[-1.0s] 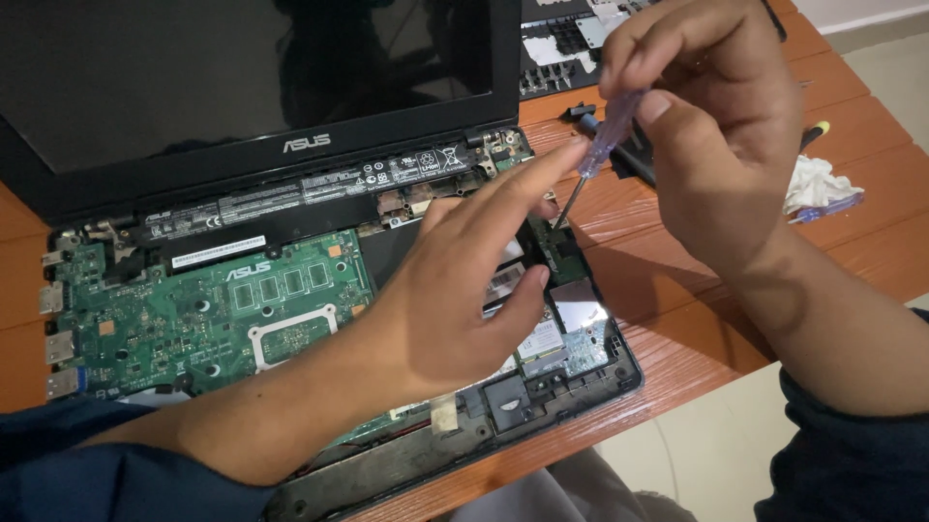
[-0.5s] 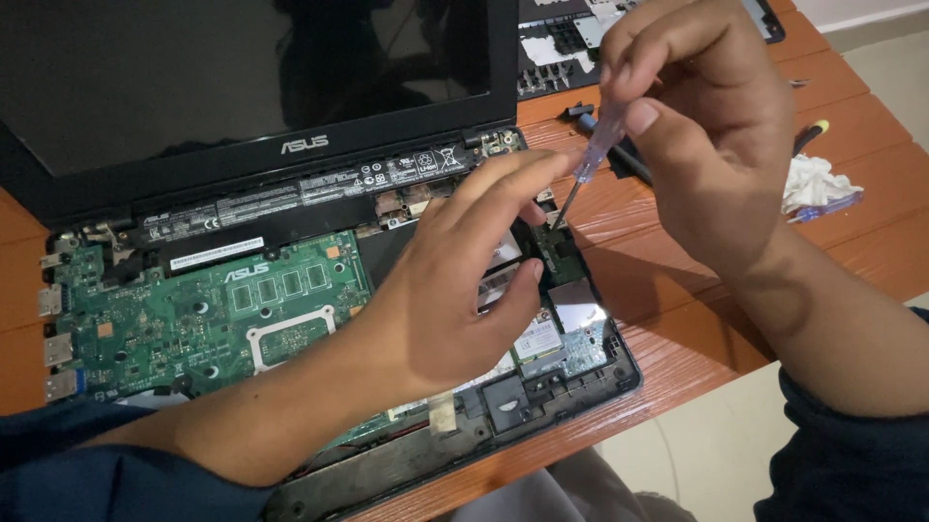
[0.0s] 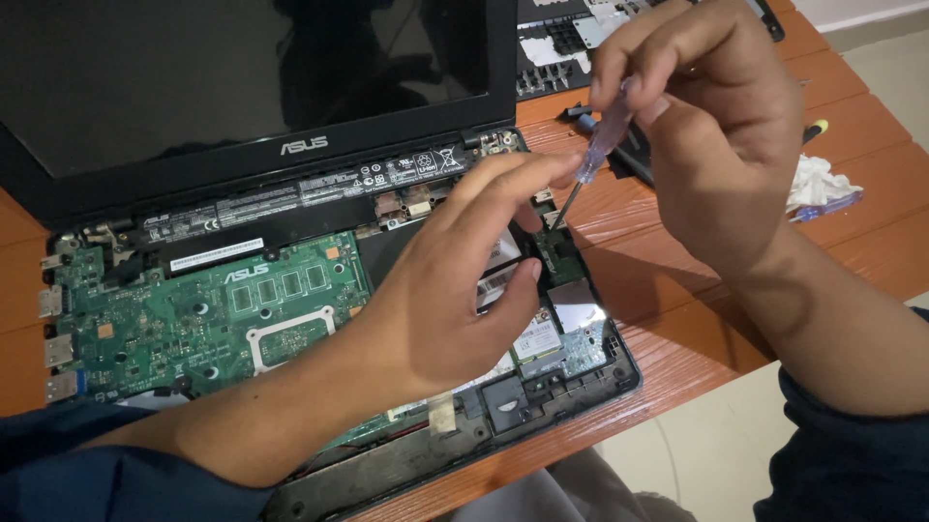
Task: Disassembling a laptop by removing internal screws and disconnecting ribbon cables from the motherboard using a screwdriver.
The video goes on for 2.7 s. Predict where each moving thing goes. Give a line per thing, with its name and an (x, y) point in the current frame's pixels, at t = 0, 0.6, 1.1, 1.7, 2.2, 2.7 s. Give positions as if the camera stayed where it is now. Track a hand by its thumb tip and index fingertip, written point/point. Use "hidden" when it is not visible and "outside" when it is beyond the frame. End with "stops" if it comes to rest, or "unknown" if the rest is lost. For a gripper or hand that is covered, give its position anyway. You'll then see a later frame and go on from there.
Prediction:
right hand: (655, 87)/(644, 94) (652, 91)/(647, 93) (648, 95)/(636, 91) (626, 116)/(622, 93) (653, 102)/(623, 107) (612, 98)/(616, 85)

